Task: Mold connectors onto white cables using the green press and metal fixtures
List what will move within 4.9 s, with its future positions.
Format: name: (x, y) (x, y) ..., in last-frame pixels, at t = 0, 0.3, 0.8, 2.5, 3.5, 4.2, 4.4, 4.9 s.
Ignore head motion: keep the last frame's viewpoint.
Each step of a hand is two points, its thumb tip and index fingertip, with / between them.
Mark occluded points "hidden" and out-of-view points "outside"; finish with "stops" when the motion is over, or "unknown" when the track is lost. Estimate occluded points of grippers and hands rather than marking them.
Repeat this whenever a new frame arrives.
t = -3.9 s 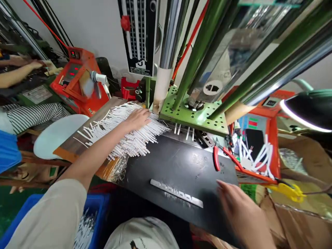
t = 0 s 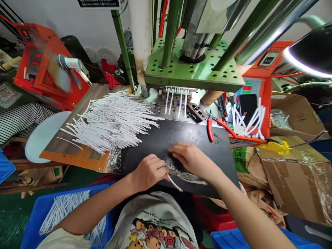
slotted metal fixture bar: (179, 174) (172, 172) (169, 170) (173, 170) (139, 144) hidden hidden hidden
slotted metal fixture bar: (177, 91) (177, 91) (177, 91) (182, 104) (188, 160) stops
white cable: (167, 102) (167, 102) (167, 102) hidden (181, 141) (184, 141) stops
white cable: (171, 102) (171, 102) (171, 102) hidden (187, 143) (191, 143) stops
white cable: (180, 104) (180, 104) (180, 104) hidden (206, 155) (211, 156) stops
white cable: (186, 104) (186, 104) (186, 104) hidden (213, 149) (217, 150) stops
white cable: hidden hidden (142, 167) (158, 176) (108, 158) (156, 113) (165, 105) (165, 105)
white cable: (174, 183) (171, 181) (171, 181) (171, 181) (119, 160) (163, 113) (171, 105) (171, 103)
white cable: (192, 181) (192, 181) (192, 181) (192, 181) (139, 164) (175, 113) (181, 106) (181, 103)
white cable: hidden hidden (213, 181) (195, 185) (144, 168) (180, 116) (185, 107) (186, 104)
left hand: (170, 173)/(167, 172) (147, 131)/(147, 134) (151, 149)/(157, 146) (162, 106)/(167, 104) (118, 141)/(124, 138) unknown
right hand: (174, 152)/(167, 152) (160, 127)/(158, 125) (187, 177)/(188, 178) (201, 113)/(196, 111) (214, 158)/(206, 159) unknown

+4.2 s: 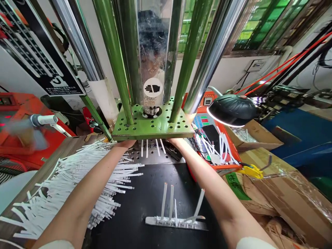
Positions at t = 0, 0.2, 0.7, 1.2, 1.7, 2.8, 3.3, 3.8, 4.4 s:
slotted metal fixture bar: (175, 223) (175, 223) (175, 223) (175, 223) (175, 223) (168, 247) outside outside outside
white cable: (164, 201) (164, 201) (164, 201) (164, 201) (164, 201) outside outside (151, 203) (158, 189)
white cable: (171, 202) (171, 202) (171, 202) (171, 202) (171, 202) outside outside (150, 201) (157, 188)
white cable: (193, 219) (193, 219) (193, 219) (193, 219) (193, 219) outside outside (177, 223) (166, 193)
white cable: (199, 205) (199, 205) (199, 205) (199, 205) (199, 205) outside outside (180, 216) (169, 194)
white cable: (135, 160) (142, 149) (141, 152) stops
white cable: (141, 160) (148, 148) (146, 149) (147, 152) stops
white cable: (152, 158) (157, 147) (156, 147) (157, 152) stops
white cable: (158, 159) (162, 147) (161, 147) (162, 152) stops
white plastic sprue: (176, 214) (176, 214) (176, 214) (176, 214) (176, 214) (164, 194) hidden hidden hidden

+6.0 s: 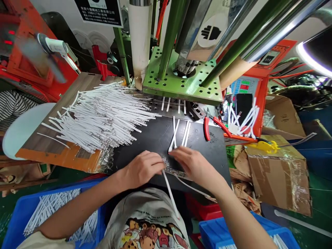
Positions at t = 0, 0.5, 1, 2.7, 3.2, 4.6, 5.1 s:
slotted metal fixture bar: hidden hidden hidden (176, 90) (173, 157) stops
white cable: (163, 104) (163, 104) (163, 104) (161, 99) (167, 137) stops
white cable: (169, 104) (169, 104) (169, 104) (166, 99) (175, 140) stops
white cable: (179, 107) (179, 107) (179, 107) (179, 102) (190, 145) stops
white cable: (185, 107) (185, 107) (185, 107) (185, 103) (199, 146) stops
white cable: hidden hidden (124, 179) (165, 178) (165, 178) (166, 99) (165, 102)
white cable: (171, 194) (174, 186) (174, 186) (174, 186) (174, 186) (172, 99) (168, 103)
white cable: (195, 188) (195, 188) (195, 188) (195, 188) (195, 188) (180, 101) (178, 102)
white cable: hidden hidden (216, 163) (192, 187) (192, 187) (186, 102) (184, 103)
left hand: (161, 167)/(164, 166) (147, 138)/(151, 140) (146, 160)/(153, 159) (169, 87)/(169, 77) (151, 155)/(156, 155) (157, 90)/(168, 87) unknown
right hand: (177, 156)/(167, 156) (158, 129)/(157, 130) (187, 169)/(188, 172) (192, 85)/(193, 81) (197, 169)/(192, 165) (189, 88)/(184, 86) (192, 98)/(183, 91)

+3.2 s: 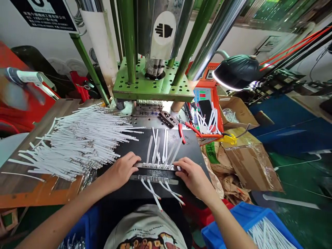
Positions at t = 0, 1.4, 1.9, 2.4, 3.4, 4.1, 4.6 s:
slotted metal fixture bar: (157, 167) (158, 168) (158, 168) (158, 168) (158, 168) (153, 174) (156, 175)
white cable: (149, 149) (149, 149) (149, 149) (149, 149) (149, 149) (141, 180) (143, 182)
white cable: (157, 149) (155, 150) (155, 150) (155, 150) (155, 150) (149, 179) (149, 189)
white cable: (170, 152) (169, 151) (169, 151) (169, 151) (169, 151) (166, 184) (170, 189)
white cable: (176, 151) (175, 151) (175, 151) (175, 151) (175, 151) (174, 177) (179, 188)
white cable: (150, 190) (143, 114) (142, 117) stops
white cable: (155, 196) (148, 114) (145, 118) stops
white cable: (170, 190) (155, 115) (154, 116) (154, 119) stops
white cable: (175, 194) (160, 115) (158, 116) (159, 119) stops
white plastic sprue: hidden (159, 162) (159, 162) (159, 162) (159, 162) (155, 170) (227, 176)
left hand: (135, 169)/(140, 168) (135, 108)/(144, 104) unknown
right hand: (179, 173)/(174, 171) (160, 104)/(157, 102) (163, 111)/(156, 106) (191, 193)/(187, 179) (195, 190)/(187, 174) (163, 158)/(156, 162) (241, 178)/(237, 178)

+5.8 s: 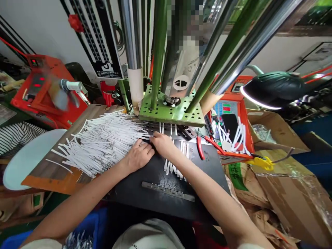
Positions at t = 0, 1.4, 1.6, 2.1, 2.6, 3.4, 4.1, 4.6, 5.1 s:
slotted metal fixture bar: hidden hidden hidden hidden hidden (168, 112) (168, 112) (171, 115) (173, 118)
white cable: (176, 130) (176, 130) (176, 130) (176, 130) (176, 130) (176, 130) (176, 130) (176, 126) (184, 131)
white cable: hidden (136, 198) (138, 202) (164, 215) (165, 205) stops
white cable: hidden (190, 204) (186, 208) (185, 212) (185, 208) stops
white cable: hidden hidden hidden hidden hidden (147, 187) (158, 199) stops
white cable: hidden hidden hidden hidden hidden (205, 187) (195, 212) stops
left hand: (150, 151)/(150, 155) (150, 183)/(157, 174) (157, 186)/(163, 184) (165, 192)/(166, 193) (133, 157)/(131, 162) (155, 186)/(158, 186) (156, 189)/(159, 190) (154, 115)/(156, 110) (152, 121)/(158, 116)
right hand: (154, 141)/(154, 144) (172, 195)/(173, 197) (172, 193)/(173, 198) (176, 194)/(173, 197) (158, 143)/(157, 146) (187, 193)/(184, 192) (185, 200)/(177, 195) unknown

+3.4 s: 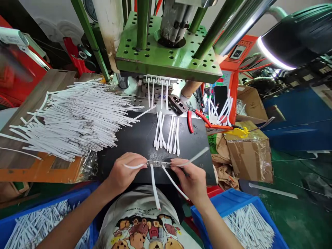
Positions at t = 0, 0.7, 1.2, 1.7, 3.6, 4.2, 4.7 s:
slotted metal fixture bar: (159, 81) (159, 81) (161, 85) (163, 89) (163, 150) stops
white cable: (149, 94) (149, 94) (150, 94) (150, 99) (156, 132) stops
white cable: (153, 94) (153, 94) (155, 94) (156, 102) (162, 132) stops
white cable: (162, 96) (162, 96) (164, 96) (170, 104) (176, 133) stops
white cable: (167, 96) (167, 96) (170, 96) (178, 103) (182, 134) stops
white cable: (155, 187) (155, 187) (155, 187) (155, 187) (150, 97) stops
white cable: (175, 184) (175, 184) (175, 184) (175, 184) (162, 98) stops
white cable: (135, 166) (147, 176) (146, 175) (146, 175) (147, 97) (149, 94) (149, 94)
white cable: (192, 158) (181, 180) (180, 178) (180, 178) (167, 99) stops
left hand: (144, 164)/(147, 163) (145, 166)/(148, 166) (141, 86)/(144, 80) (139, 94)/(145, 87) (148, 88)/(148, 82) (142, 108)/(153, 96) (109, 173)/(125, 161)
right hand: (175, 165)/(172, 165) (173, 171)/(166, 168) unknown

